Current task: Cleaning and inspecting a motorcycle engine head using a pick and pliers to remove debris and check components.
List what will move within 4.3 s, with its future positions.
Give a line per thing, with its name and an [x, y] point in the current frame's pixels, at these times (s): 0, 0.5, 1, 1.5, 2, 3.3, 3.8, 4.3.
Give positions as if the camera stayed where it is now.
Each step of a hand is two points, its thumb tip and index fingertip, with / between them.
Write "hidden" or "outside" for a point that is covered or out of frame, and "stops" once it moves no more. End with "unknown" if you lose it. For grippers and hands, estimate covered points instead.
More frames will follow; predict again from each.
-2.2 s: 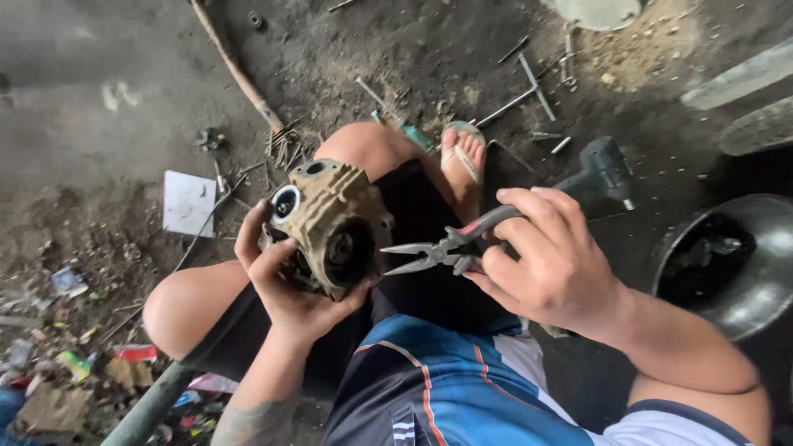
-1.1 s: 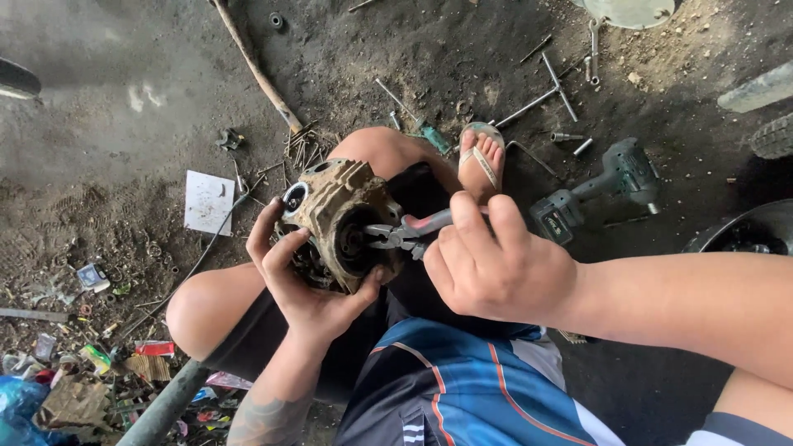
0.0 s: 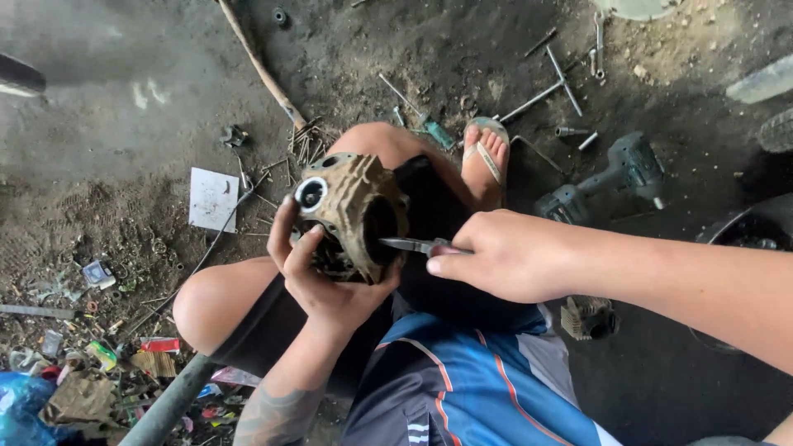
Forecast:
dirty motorcycle cylinder head: [346, 218] [343, 223] [341, 221] [343, 219] [344, 220] [344, 239] [335, 258] [338, 248]
red and grey needle-nose pliers: [431, 248] [473, 217] [434, 229] [424, 228] [419, 232] [476, 60] hidden hidden
left hand: [393, 254]/[317, 232] [394, 257]/[292, 241] [392, 257]/[290, 238] [393, 254]/[294, 237] [387, 254]/[306, 242] [409, 275]/[298, 274] [412, 288]/[308, 294] [421, 277]/[328, 279]
right hand: [429, 264]/[492, 268] [464, 245]/[504, 224] [453, 221]/[482, 239] [461, 226]/[475, 239] [435, 245]/[468, 248] [458, 97]/[477, 96] [314, 252]/[333, 247] [327, 244]/[353, 235]

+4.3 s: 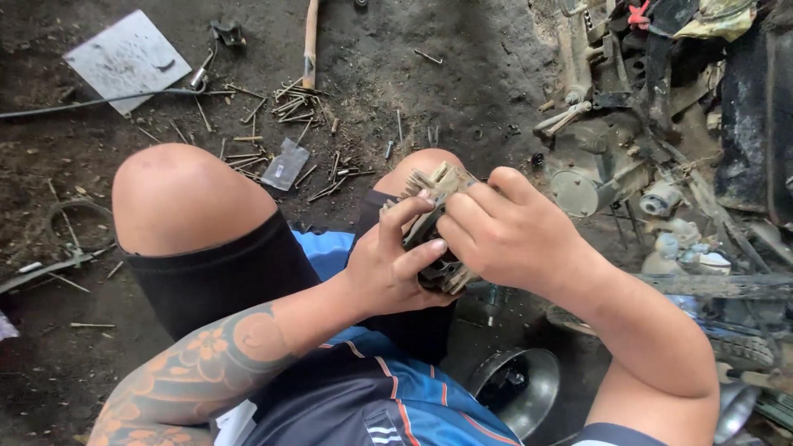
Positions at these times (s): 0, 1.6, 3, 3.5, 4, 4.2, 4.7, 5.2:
dirty motorcycle cylinder head: [436, 225] [170, 175] [163, 62] [323, 196] [370, 248] [322, 198] [270, 126] [295, 102]
shiny silver bolt: hidden hidden [395, 123] [377, 127] [402, 173] [393, 147] [442, 136] [333, 106]
left hand: [463, 287]/[443, 246] [180, 230]/[121, 234] [119, 91]/[78, 15] [320, 284]/[290, 203] [343, 248]/[300, 207] [320, 203]/[241, 140] [309, 150]/[224, 46] [304, 139]/outside
right hand: [445, 216]/[463, 224] [552, 287]/[589, 266] [385, 140]/[392, 142] [383, 135]/[377, 128] [393, 168]/[380, 162] [388, 148]/[378, 131] [451, 148]/[459, 118] [359, 127]/[356, 92]

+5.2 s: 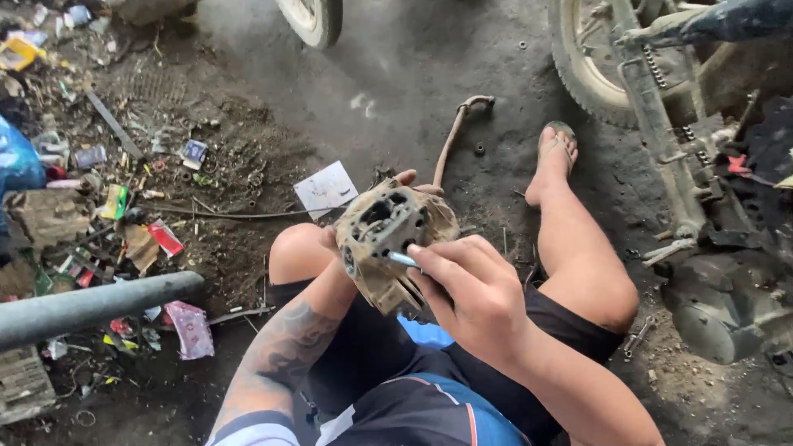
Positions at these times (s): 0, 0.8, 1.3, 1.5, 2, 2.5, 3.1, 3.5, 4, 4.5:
dirty motorcycle cylinder head: [394, 245] [365, 270] [361, 264] [367, 264] [409, 275] [422, 284] [423, 290] [442, 296] stops
shiny silver bolt: [403, 259] [392, 307] [418, 307] [428, 302] [464, 321] [474, 335] [466, 338] [473, 345] [468, 311] [450, 321]
left hand: [393, 268]/[398, 183] [305, 276]/[377, 201] [318, 304]/[358, 211] [331, 310]/[365, 219] [384, 344]/[398, 240] [392, 350]/[412, 251] [389, 351]/[415, 255] [403, 346]/[437, 261] [415, 279]/[463, 256] [455, 352]/[406, 265]
right hand: [415, 270]/[415, 254] [397, 321]/[402, 298] [415, 320]/[425, 299] [431, 310]/[434, 295] [467, 313]/[465, 316] [469, 336]/[476, 322] [463, 342]/[474, 338] [480, 337]/[476, 352] [468, 343]/[468, 343] [447, 333]/[454, 348]

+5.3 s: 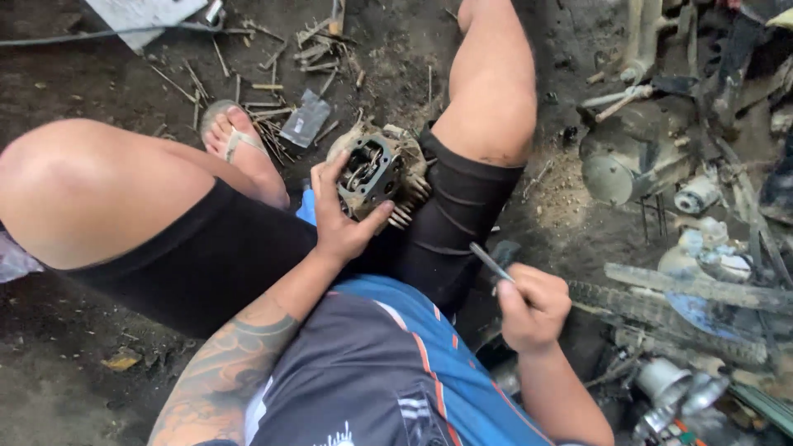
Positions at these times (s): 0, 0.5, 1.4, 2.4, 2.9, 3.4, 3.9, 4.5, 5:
dirty motorcycle cylinder head: [378, 172] [340, 109] [363, 61] [363, 61] [363, 61] [363, 61] [363, 61] [378, 95] [375, 104]
shiny silver bolt: [507, 278] [526, 287] [517, 200] [462, 240] [483, 250] [553, 257] [594, 260] [448, 125] [398, 109]
dark steel rocker shaft: [486, 258] [510, 269] [501, 182] [433, 235] hidden hidden hidden hidden hidden
left hand: [392, 207]/[346, 153] [360, 127]/[299, 90] [406, 106]/[402, 48] [430, 216]/[424, 241] [447, 269]/[444, 248] [299, 171]/[287, 143] [366, 110]/[332, 44] [368, 110]/[358, 71] [377, 124]/[356, 92]
right hand: [501, 276]/[512, 317] [525, 294]/[528, 323] [519, 220]/[519, 237] [478, 242]/[480, 248] [480, 284]/[482, 263] [550, 290]/[546, 288] [569, 262]/[564, 260] [450, 132]/[451, 126] [402, 112]/[403, 112]

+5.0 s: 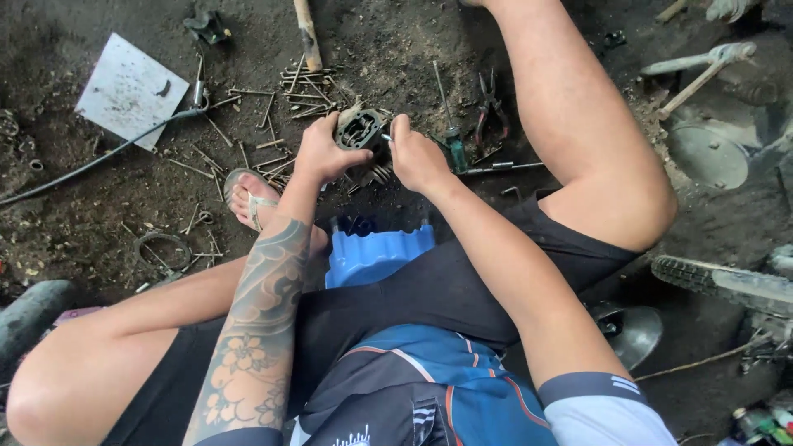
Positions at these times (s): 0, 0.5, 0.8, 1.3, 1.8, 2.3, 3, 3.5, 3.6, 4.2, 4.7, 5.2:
left hand: [372, 156]/[345, 123] [379, 163]/[347, 128] [386, 164]/[346, 131] [393, 164]/[349, 141] [393, 165]/[347, 142] [393, 164]/[346, 142] [391, 155]/[343, 140] [390, 156]/[342, 141] [390, 156]/[342, 141] [391, 154]/[344, 140] [389, 155]/[342, 139] [394, 162]/[339, 128]
right hand: [393, 140]/[395, 138] [391, 147]/[395, 136] [381, 149]/[399, 138] [404, 142]/[401, 129] [399, 133]/[410, 152] [394, 131]/[404, 157] [385, 141]/[403, 143] [387, 142]/[403, 143] [388, 142]/[401, 142] [387, 135]/[406, 152] [389, 139]/[404, 136] [407, 154]/[415, 158]

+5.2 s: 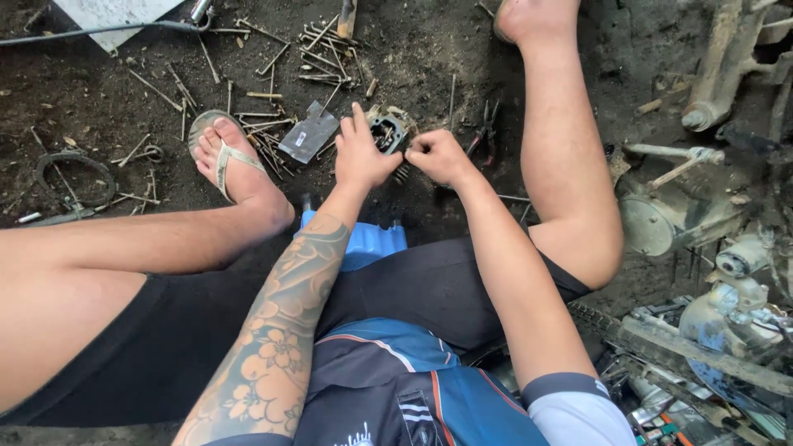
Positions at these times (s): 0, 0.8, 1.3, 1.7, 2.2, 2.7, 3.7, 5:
dirty motorcycle cylinder head: [389, 134] [373, 135] [372, 138] [376, 135] [380, 134] [377, 131] [383, 134] [387, 136]
shiny silver bolt: [409, 128] [415, 119] [392, 132] [391, 141] [389, 155] [397, 131] hidden hidden
left hand: [400, 156]/[351, 105] [373, 146]/[342, 101] [357, 125]/[346, 99] [365, 135]/[351, 99] [372, 136]/[354, 99] [386, 146]/[356, 97] [397, 150]/[359, 105] [400, 153]/[361, 104]
right hand: [412, 152]/[419, 158] [421, 127]/[419, 119] [401, 139]/[401, 131] [381, 158]/[383, 148] [396, 159]/[399, 149] [406, 137]/[407, 131] [405, 135]/[411, 129] [403, 139]/[412, 149]

